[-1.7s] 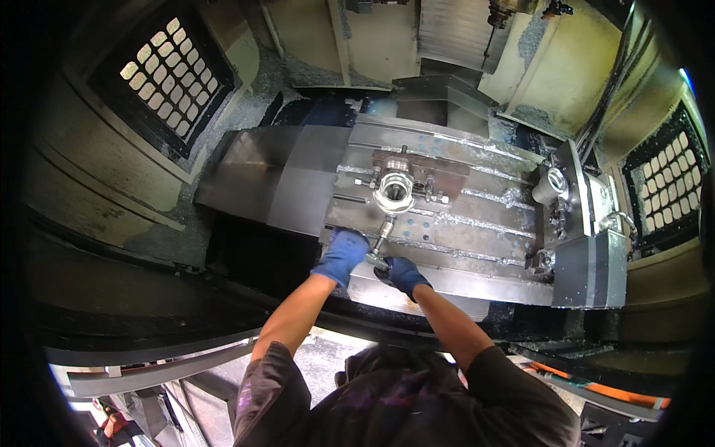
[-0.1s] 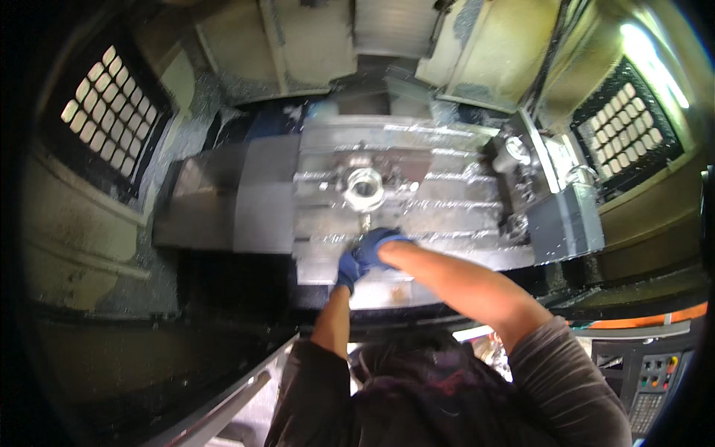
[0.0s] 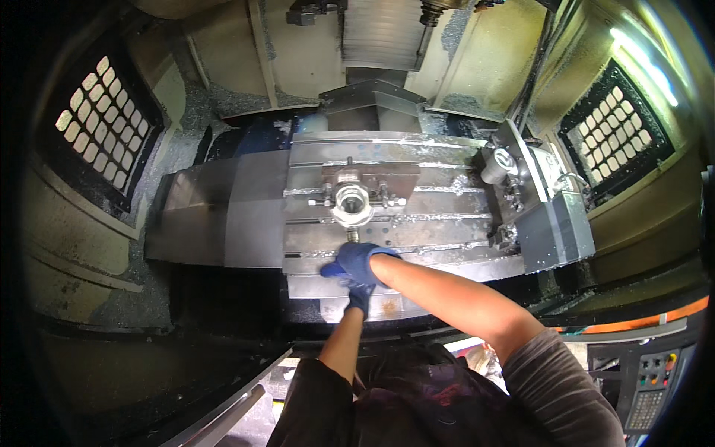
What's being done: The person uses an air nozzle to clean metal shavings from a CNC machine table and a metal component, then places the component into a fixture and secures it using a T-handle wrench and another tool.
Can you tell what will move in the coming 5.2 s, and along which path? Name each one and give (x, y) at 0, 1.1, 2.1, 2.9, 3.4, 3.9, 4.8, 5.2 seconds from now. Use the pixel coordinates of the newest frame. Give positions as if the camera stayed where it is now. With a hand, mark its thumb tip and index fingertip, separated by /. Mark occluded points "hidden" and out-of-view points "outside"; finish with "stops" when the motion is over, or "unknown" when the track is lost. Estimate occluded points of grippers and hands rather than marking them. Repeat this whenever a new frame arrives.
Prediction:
T-handle socket wrench: (354, 246) (356, 256) (477, 195) (472, 192) (466, 213) (479, 206) (458, 145) (466, 141)
left hand: (381, 277)/(379, 268) (347, 251)/(345, 245) (476, 204)/(475, 198) (494, 174)/(477, 157) (462, 193)/(464, 195) (469, 181)/(462, 163) (460, 152)/(459, 147) (475, 149)/(472, 146)
right hand: (346, 276)/(350, 269) (483, 390)/(478, 391) (503, 306)/(501, 299) (448, 220)/(443, 228) (500, 208)/(486, 211) (545, 216)/(536, 210) (493, 244)/(486, 240) (483, 243)/(477, 240)

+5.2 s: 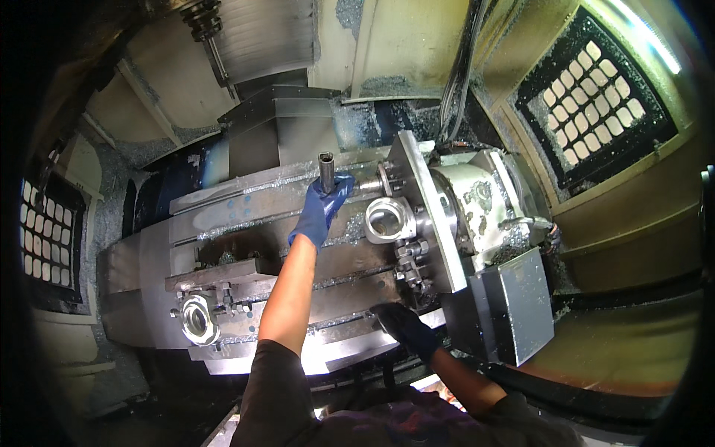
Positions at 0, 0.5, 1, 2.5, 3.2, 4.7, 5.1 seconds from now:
T-handle socket wrench: (328, 181) (344, 176) (337, 192) (329, 336) (337, 354) stops
left hand: (351, 184)/(349, 178) (351, 161)/(339, 141) (326, 186)/(328, 180) (327, 303)/(316, 291) (405, 261)/(398, 246) (380, 166)/(383, 169) (345, 204)/(339, 188)
right hand: (380, 317)/(375, 308) (314, 195)/(316, 194) (334, 243)/(336, 217) (435, 229)/(443, 202) (433, 229)/(437, 197) (432, 236)/(438, 202) (432, 236)/(439, 202)

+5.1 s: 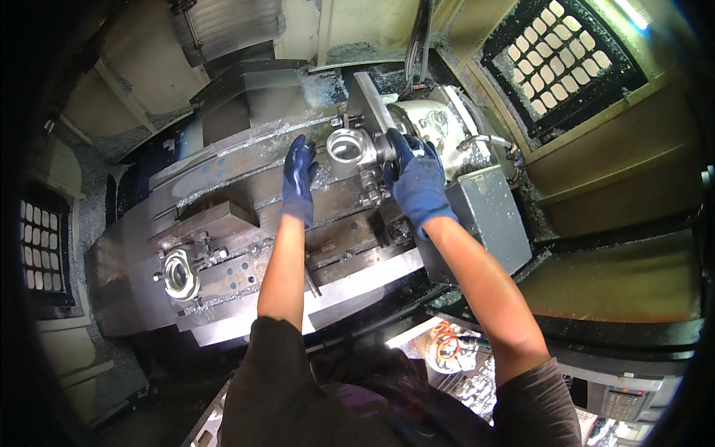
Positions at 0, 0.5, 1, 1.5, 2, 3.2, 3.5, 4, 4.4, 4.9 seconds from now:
machined aluminum housing: (350, 149) (344, 151) (336, 153) (302, 302) (370, 446) (466, 384) (467, 357) (463, 356) hidden hidden
left hand: (310, 148)/(304, 137) (351, 144)/(335, 129) (335, 149)/(321, 135) (319, 310)/(276, 268) (373, 440)/outside (367, 414)/(361, 405) (329, 438)/(325, 436) (332, 438)/(327, 441) (341, 378)/(340, 376) (360, 197)/(366, 191)
right hand: (391, 163)/(394, 131) (389, 162)/(392, 130) (387, 158)/(391, 130) (388, 154)/(388, 127) (455, 362)/(456, 343) (463, 388)/(463, 389) (456, 362)/(459, 361) (431, 380)/(429, 377) (458, 360)/(454, 353) (453, 370)/(447, 364)

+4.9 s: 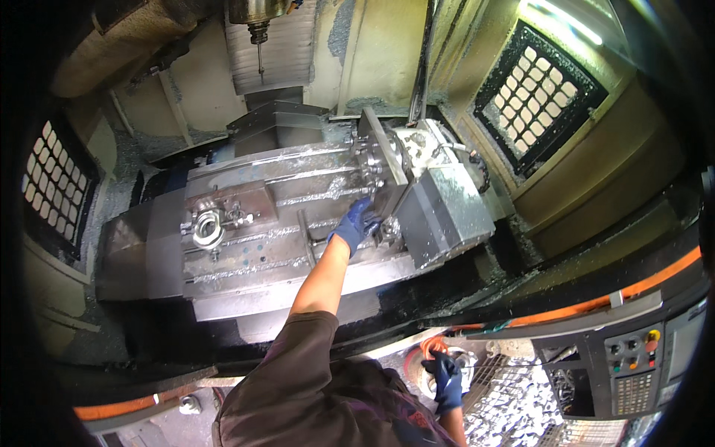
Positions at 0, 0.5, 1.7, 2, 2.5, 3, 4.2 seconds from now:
small steel socket: hidden hidden hidden hidden hidden (239, 255) (187, 290)
left hand: (362, 201)/(367, 200) (343, 174)/(354, 167) (228, 252)/(219, 238) (221, 249)/(221, 240) (237, 246)/(234, 233) (230, 247)/(236, 239) (192, 285)/(168, 279)
right hand: (438, 358)/(432, 355) (442, 347)/(438, 343) (392, 342)/(389, 332) (385, 360)/(375, 356) (380, 368)/(373, 360) (380, 368)/(375, 358) (369, 385)/(375, 370)

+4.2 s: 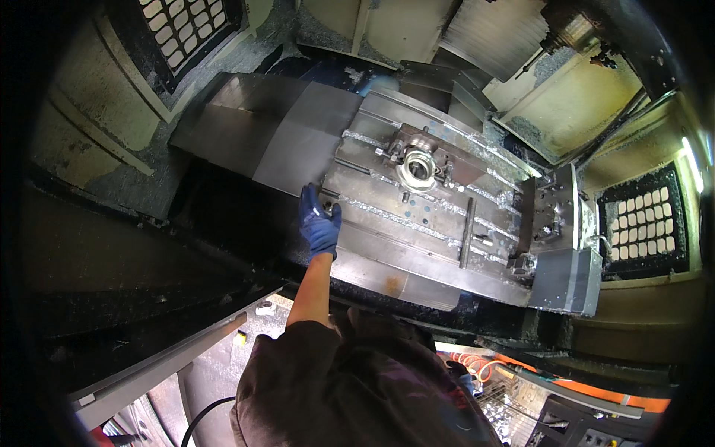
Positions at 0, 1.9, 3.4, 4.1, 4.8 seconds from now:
left hand: (336, 203)/(312, 183) (372, 144)/(380, 154) (377, 147)/(385, 149) (366, 140)/(373, 158) (404, 168)/(410, 168)
right hand: (440, 376)/(448, 364) (458, 357)/(461, 346) (462, 357)/(464, 344) (461, 358)/(463, 343) (452, 371)/(456, 356)

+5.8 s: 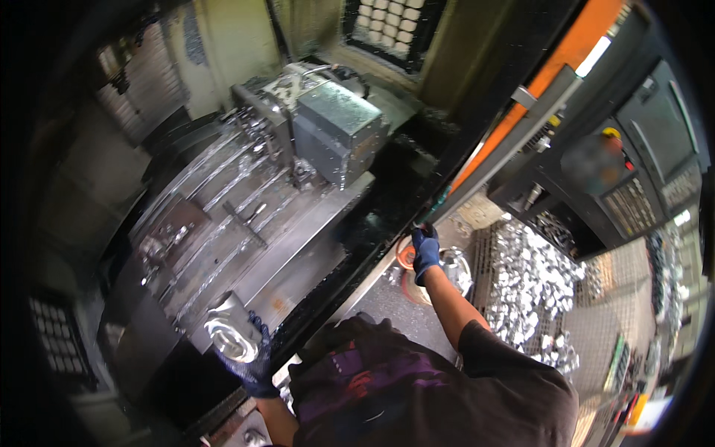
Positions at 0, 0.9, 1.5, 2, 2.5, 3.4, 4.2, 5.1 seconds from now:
machined aluminum housing: (231, 330) (281, 385) (223, 413) (208, 387) (196, 405) (181, 401) (189, 396) (192, 397)
teal air gun with long nozzle: (430, 212) (355, 264) (276, 316) (281, 334) (306, 281) (319, 326) (328, 324) (325, 330)
left hand: (257, 330)/(236, 315) (271, 397)/(271, 372) (226, 428)/(214, 408) (214, 410)/(199, 378) (202, 426)/(188, 407) (186, 422)/(173, 396) (191, 418)/(183, 393) (183, 412)/(180, 393)
right hand: (415, 228)/(421, 221) (335, 332)/(329, 330) (314, 356)/(306, 351) (331, 351)/(320, 351) (340, 310)/(325, 311) (349, 322)/(331, 322) (360, 320)/(340, 318) (368, 330)/(339, 328)

